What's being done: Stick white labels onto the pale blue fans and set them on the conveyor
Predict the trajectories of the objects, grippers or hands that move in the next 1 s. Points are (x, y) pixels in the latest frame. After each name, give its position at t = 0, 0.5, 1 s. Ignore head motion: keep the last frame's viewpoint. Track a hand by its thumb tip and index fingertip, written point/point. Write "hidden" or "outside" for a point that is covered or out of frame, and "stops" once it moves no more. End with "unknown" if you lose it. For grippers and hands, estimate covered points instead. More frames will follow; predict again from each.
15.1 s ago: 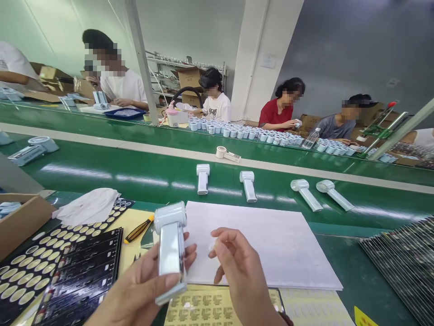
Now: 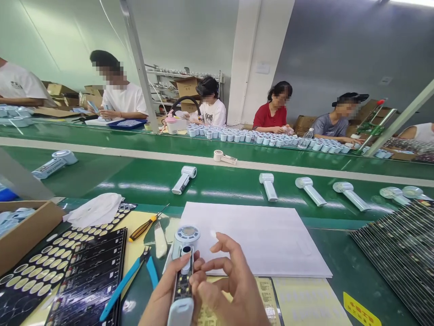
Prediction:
right hand: (199, 291)/(215, 239) (229, 303)/(225, 306) (195, 311)/(196, 309)

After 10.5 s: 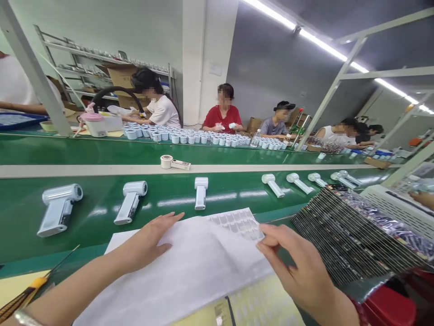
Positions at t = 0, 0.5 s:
large white sheet: (183, 272) (189, 258)
left hand: (174, 238)/(182, 214) (194, 229)/(195, 211)
right hand: (269, 248)/(263, 232) (260, 229)/(268, 205)

